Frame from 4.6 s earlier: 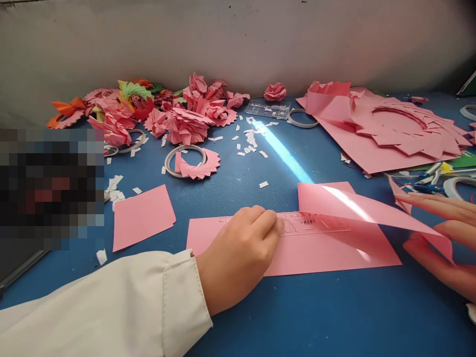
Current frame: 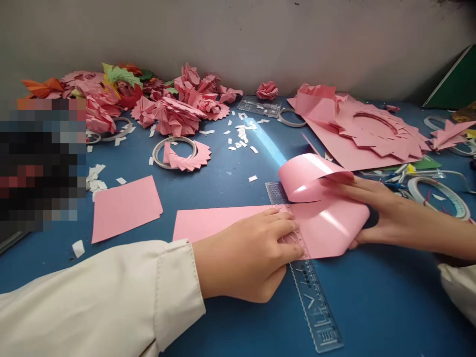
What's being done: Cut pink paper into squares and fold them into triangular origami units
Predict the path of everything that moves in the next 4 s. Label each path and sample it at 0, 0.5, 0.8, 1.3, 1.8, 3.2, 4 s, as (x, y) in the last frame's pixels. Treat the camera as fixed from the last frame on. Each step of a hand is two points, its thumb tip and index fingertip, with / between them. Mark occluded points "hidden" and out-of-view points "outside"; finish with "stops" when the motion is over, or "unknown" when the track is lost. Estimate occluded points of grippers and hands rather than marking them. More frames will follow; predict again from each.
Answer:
clear plastic ruler: (302, 264) (317, 243) (329, 245) (338, 243) (341, 242) (325, 263) (325, 263)
pink paper sheet: (257, 223) (248, 232) (254, 233) (256, 230) (258, 229) (246, 265) (246, 265)
pink paper strip: (312, 177) (314, 179) (320, 177) (317, 178) (318, 177) (294, 175) (274, 279)
left hand: (284, 257)/(298, 258) (326, 255)/(312, 219) (343, 263)/(321, 224) (359, 261)/(318, 217) (354, 259)/(319, 217) (331, 236)/(313, 216) (280, 304)/(272, 272)
right hand: (340, 227)/(327, 182) (361, 228)/(331, 225) (362, 234)/(343, 228) (360, 235)/(353, 241) (361, 235)/(353, 242) (325, 154)/(307, 150) (274, 259)/(263, 266)

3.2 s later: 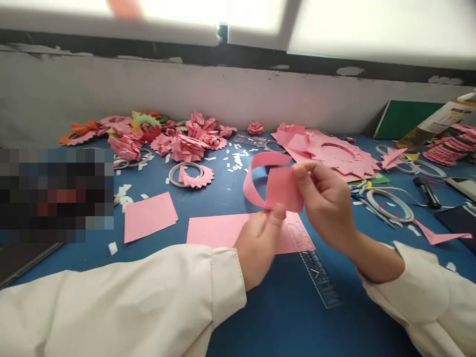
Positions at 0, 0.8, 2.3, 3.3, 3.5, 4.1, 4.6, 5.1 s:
pink paper strip: (277, 184) (264, 250) (252, 279) (233, 296) (240, 281) hidden hidden hidden
left hand: (302, 224)/(292, 213) (268, 263)/(264, 249) unknown
right hand: (287, 168)/(281, 167) (263, 233)/(256, 237) (236, 303)/(230, 306) (228, 295)/(218, 299) (224, 316)/(220, 292) (265, 290)/(271, 314) (242, 324)/(222, 268) (247, 326)/(220, 318)

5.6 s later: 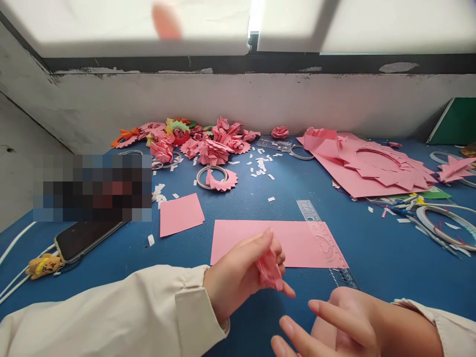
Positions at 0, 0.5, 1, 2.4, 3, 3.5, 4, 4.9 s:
clear plastic ruler: (324, 245) (324, 245) (324, 245) (324, 245) (324, 245) (324, 245) (326, 258) (287, 252)
pink paper sheet: (278, 241) (278, 241) (278, 241) (278, 241) (278, 241) (278, 241) (275, 238) (266, 225)
pink paper strip: (270, 270) (273, 272) (276, 275) (248, 256) hidden hidden hidden hidden
left hand: (279, 228)/(286, 253) (266, 233)/(272, 242) (279, 237)/(283, 264) (276, 229)/(278, 248) unknown
right hand: (272, 331)/(267, 332) (268, 352)/(267, 325) (263, 330)/(260, 317) (257, 330)/(275, 311) (277, 348)/(270, 335) (280, 305)/(259, 289) (326, 255)/(306, 206) (315, 241)/(306, 196)

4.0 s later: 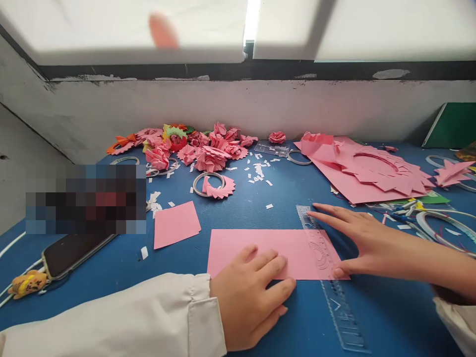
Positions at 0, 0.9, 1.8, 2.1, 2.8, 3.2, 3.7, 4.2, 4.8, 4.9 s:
clear plastic ruler: (327, 270) (287, 264) (287, 261) (286, 265) (288, 262) (288, 263) (289, 277) (236, 279) (238, 273) (238, 271)
pink paper sheet: (274, 250) (264, 236) (274, 235) (274, 238) (272, 239) (271, 241) (243, 238) (231, 241) (228, 236) (229, 234)
pink paper square: hidden hidden hidden hidden hidden hidden (296, 228) (260, 236) (263, 235) (269, 236)
left hand: (291, 312)/(296, 286) (286, 283)/(292, 257) (284, 276)/(291, 255) (286, 282)/(291, 262) (291, 277)/(291, 256) (290, 275)/(291, 256) (293, 288)/(291, 258) (237, 276)/(246, 262) (235, 270)/(247, 257) (237, 269)/(248, 256)
right hand: (327, 265)/(305, 214) (316, 252)/(305, 205) (341, 246)/(307, 229) (340, 248)/(306, 228) (333, 254)/(305, 237) (330, 245)/(313, 242) (293, 213)/(291, 208) (281, 274)/(267, 235) (291, 245)/(273, 243) (295, 250)/(276, 248)

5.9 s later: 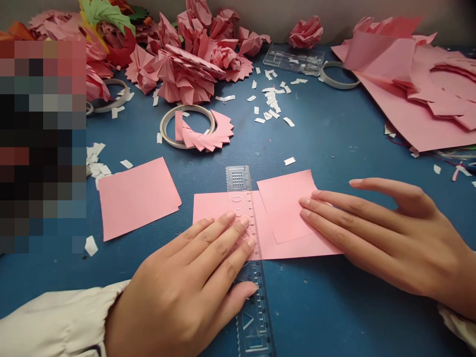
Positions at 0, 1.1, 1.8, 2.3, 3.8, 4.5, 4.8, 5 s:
clear plastic ruler: (246, 262) (245, 278) (200, 322) (273, 260) (358, 255) (361, 247) (363, 232) (367, 224)
pink paper sheet: (223, 214) (216, 217) (193, 267) (225, 244) (208, 196) (144, 173) (143, 168) (144, 163)
pink paper square: (289, 205) (267, 195) (259, 307) (217, 196) hidden hidden hidden hidden
pink paper square: hidden (277, 217) outside (232, 237) hidden hidden hidden hidden
stack of pink paper squares: (138, 198) (138, 198) (138, 198) (138, 198) (138, 198) (127, 165) (123, 164) (137, 170)
left hand: (249, 273)/(253, 244) (250, 284)/(252, 245) unknown
right hand: (337, 236)/(301, 223) (262, 177)/(285, 171) (288, 319)/(255, 260) (312, 220)/(301, 209) (330, 203)/(316, 175) (332, 197)/(319, 172) (341, 187)/(330, 163) (350, 175)/(340, 155)

